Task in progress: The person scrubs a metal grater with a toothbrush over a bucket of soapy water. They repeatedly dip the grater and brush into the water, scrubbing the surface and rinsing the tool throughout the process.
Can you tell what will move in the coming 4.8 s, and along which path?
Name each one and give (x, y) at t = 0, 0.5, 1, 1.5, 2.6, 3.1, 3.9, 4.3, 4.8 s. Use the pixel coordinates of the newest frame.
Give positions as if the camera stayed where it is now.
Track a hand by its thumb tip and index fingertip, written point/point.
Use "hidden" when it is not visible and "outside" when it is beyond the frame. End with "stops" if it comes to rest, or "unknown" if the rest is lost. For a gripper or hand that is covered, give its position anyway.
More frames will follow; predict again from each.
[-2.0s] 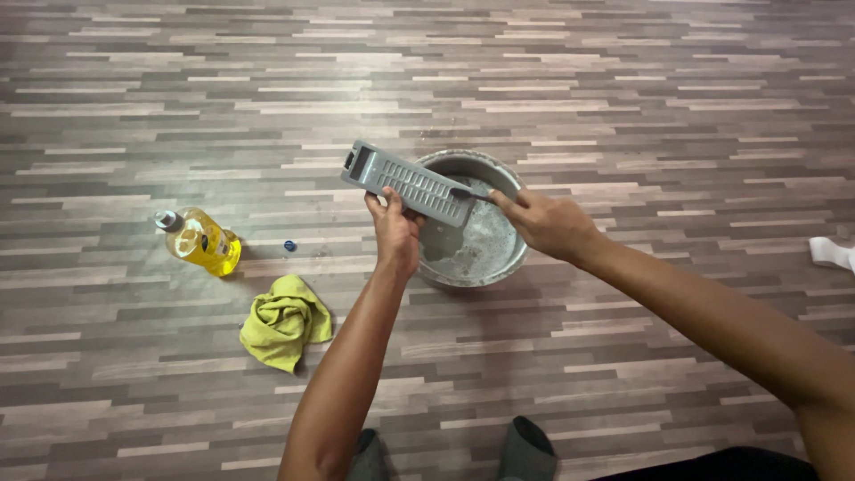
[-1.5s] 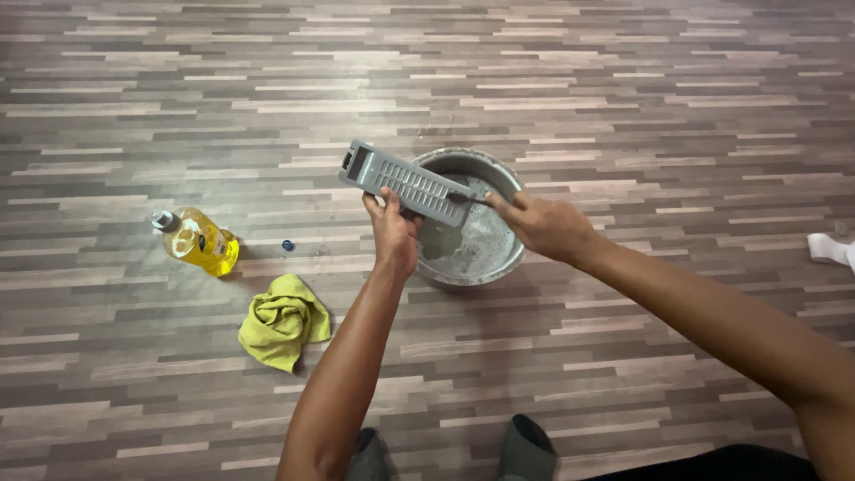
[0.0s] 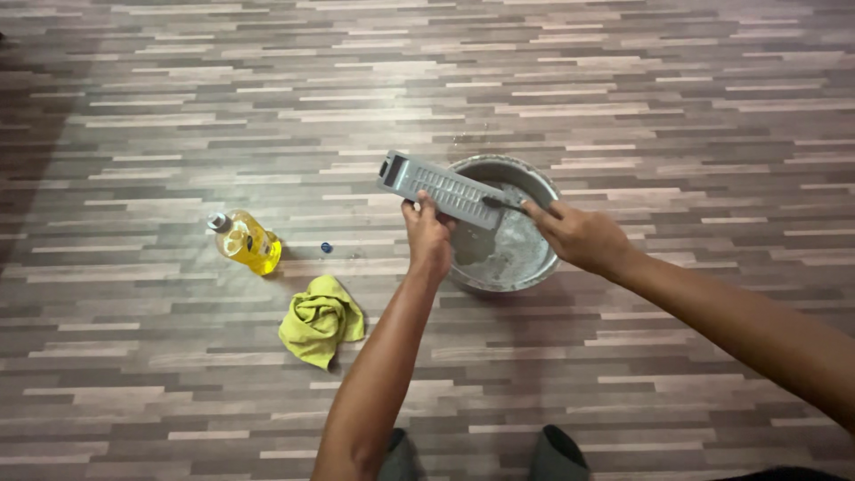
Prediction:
gray slotted rectangular grater: (444, 191) (437, 191) (437, 192) (439, 192) (430, 191) (431, 191) (476, 185) (489, 209) (494, 242)
black and red toothbrush: (517, 208) (519, 202) (516, 210) (520, 203) (516, 212) (518, 206) (510, 186) (518, 189) (507, 195)
left hand: (422, 194)/(420, 187) (419, 195)/(418, 191) (418, 195)/(417, 190) (420, 196)/(419, 191) (414, 196)/(411, 190) (415, 196)/(412, 190) (466, 184)/(446, 174) (432, 226)/(400, 155) (486, 213)/(501, 256)
right hand: (539, 228)/(524, 205) (537, 222)/(523, 198) (536, 227)/(521, 204) (537, 224)/(524, 199) (538, 227)/(523, 206) (535, 226)/(522, 204) (504, 239)/(518, 191) (530, 244)/(528, 192) (546, 241)/(517, 194)

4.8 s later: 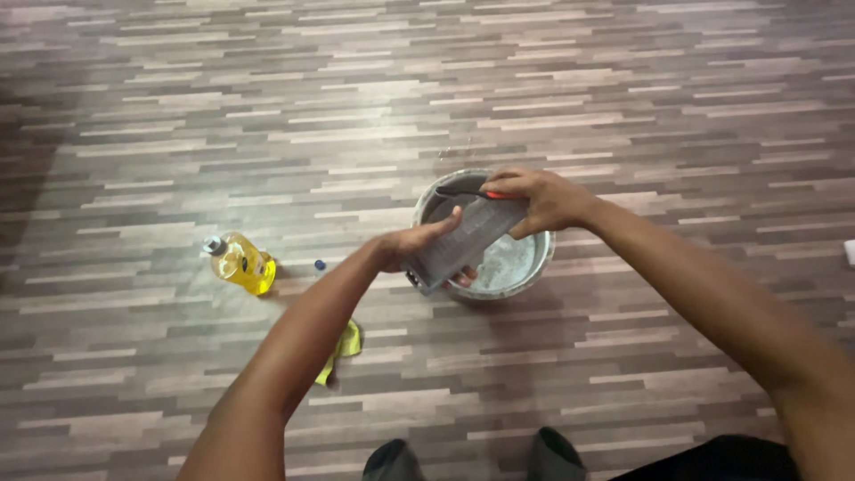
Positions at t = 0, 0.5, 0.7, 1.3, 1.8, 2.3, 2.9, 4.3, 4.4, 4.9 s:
gray slotted rectangular grater: (465, 238) (465, 219) (449, 211) (446, 211) (453, 210) stops
black and red toothbrush: (474, 192) (478, 160) (467, 158) (464, 184) (465, 186) (463, 183) (460, 186) stops
left hand: (454, 209)/(474, 251) (431, 199)/(478, 217) (421, 201)/(470, 211) (420, 206)/(464, 204) (438, 205)/(459, 198) (445, 200)/(430, 187) stops
right hand: (514, 235)/(484, 190) (477, 204)/(485, 149) (471, 179)/(477, 156) (474, 197)/(477, 193) (474, 203)/(475, 185) (476, 202)/(475, 179) (471, 208)/(471, 185) stops

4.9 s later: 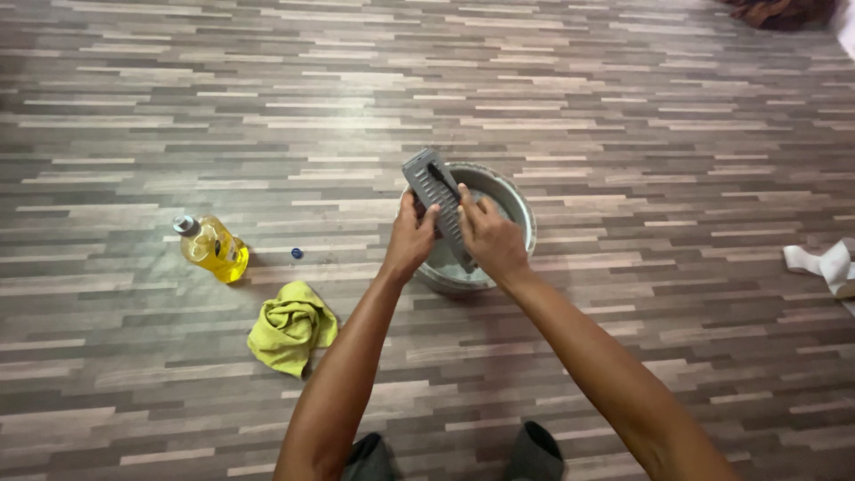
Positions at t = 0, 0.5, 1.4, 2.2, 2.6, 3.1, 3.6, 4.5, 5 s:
gray slotted rectangular grater: (442, 208) (442, 215) (438, 210) (434, 205) (431, 203) stops

